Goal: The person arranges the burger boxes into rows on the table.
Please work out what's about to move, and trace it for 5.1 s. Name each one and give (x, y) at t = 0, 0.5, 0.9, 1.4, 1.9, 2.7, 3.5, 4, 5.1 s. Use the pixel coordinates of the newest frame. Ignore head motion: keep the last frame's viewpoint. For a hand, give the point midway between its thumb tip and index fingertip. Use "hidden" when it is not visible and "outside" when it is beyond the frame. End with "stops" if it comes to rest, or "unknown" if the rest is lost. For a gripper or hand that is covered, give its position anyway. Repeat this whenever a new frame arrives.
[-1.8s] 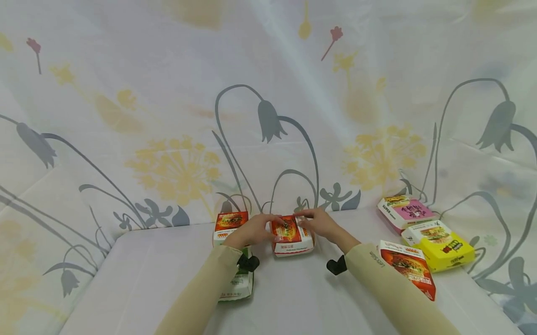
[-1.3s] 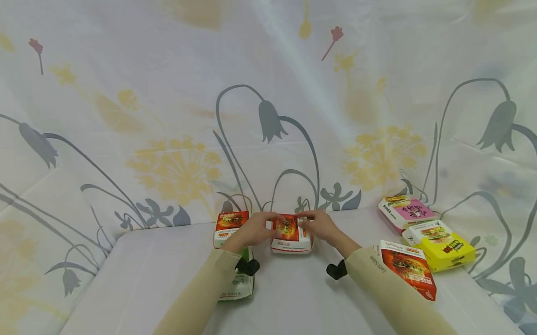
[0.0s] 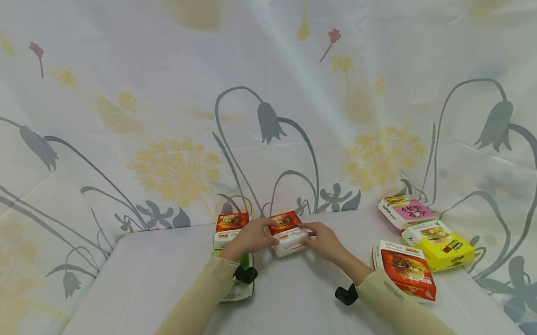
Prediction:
right hand: (302, 233) (299, 234) (296, 234) (294, 231) (292, 227) (296, 227) (310, 219) (333, 223) (396, 244)

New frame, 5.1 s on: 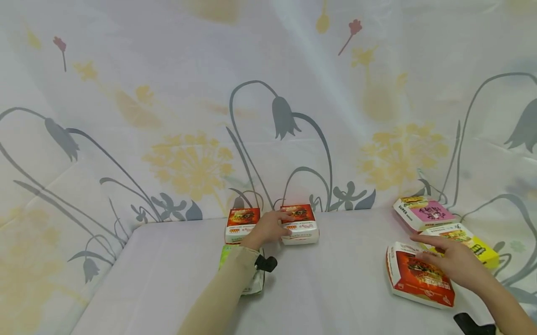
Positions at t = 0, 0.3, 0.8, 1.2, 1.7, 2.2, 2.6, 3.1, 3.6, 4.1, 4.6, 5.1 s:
red and white burger box: (420, 274) (419, 275) (415, 276) (411, 277) (388, 278) (363, 281) (340, 279) (321, 275) (312, 274) stops
left hand: (295, 226) (295, 226) (296, 226) (295, 226) (295, 226) (296, 226) (296, 227) (295, 226) (296, 226) (295, 222) (293, 231) (294, 251)
right hand: (412, 247) (411, 250) (413, 250) (410, 251) (388, 254) (362, 256) (338, 256) (321, 253) (312, 250) (308, 250) stops

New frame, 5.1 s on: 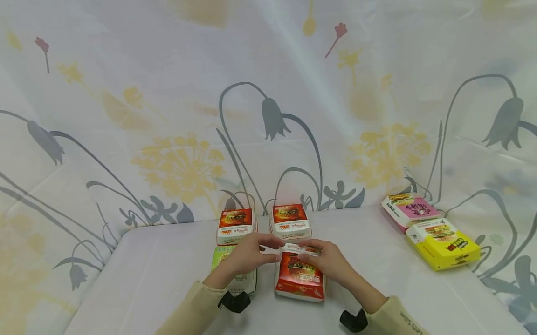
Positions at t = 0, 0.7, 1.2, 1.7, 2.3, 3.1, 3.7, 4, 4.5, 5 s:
left hand: (286, 251) (288, 266) (285, 261) (287, 259) (286, 261) (290, 270) (285, 262) (284, 259) (294, 266) (295, 266)
right hand: (299, 250) (304, 249) (310, 252) (308, 256) (308, 255) (313, 252) (320, 256) (319, 259) (319, 264) (313, 250)

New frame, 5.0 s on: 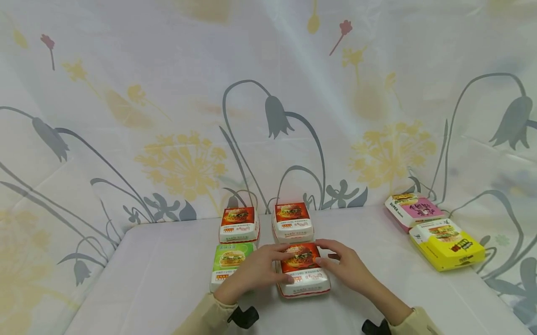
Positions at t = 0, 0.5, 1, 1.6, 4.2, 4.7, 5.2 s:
pink and white burger box: (414, 213) (414, 213) (414, 213) (414, 213) (401, 213) (377, 218) (361, 223)
right hand: (315, 249) (308, 250) (305, 250) (315, 245) (412, 209) (387, 214) (370, 218)

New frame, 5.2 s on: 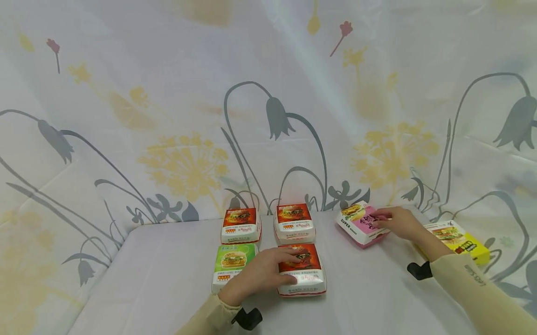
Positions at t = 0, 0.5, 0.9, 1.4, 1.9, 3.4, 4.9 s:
pink and white burger box: (363, 224) (352, 225) (347, 225) (346, 224) (346, 225) stops
left hand: (302, 270) (301, 267) (300, 266) (302, 261) (329, 231) (342, 229) (340, 228)
right hand: (372, 219) (362, 221) (358, 221) (357, 220) (358, 221) (365, 224) (358, 221)

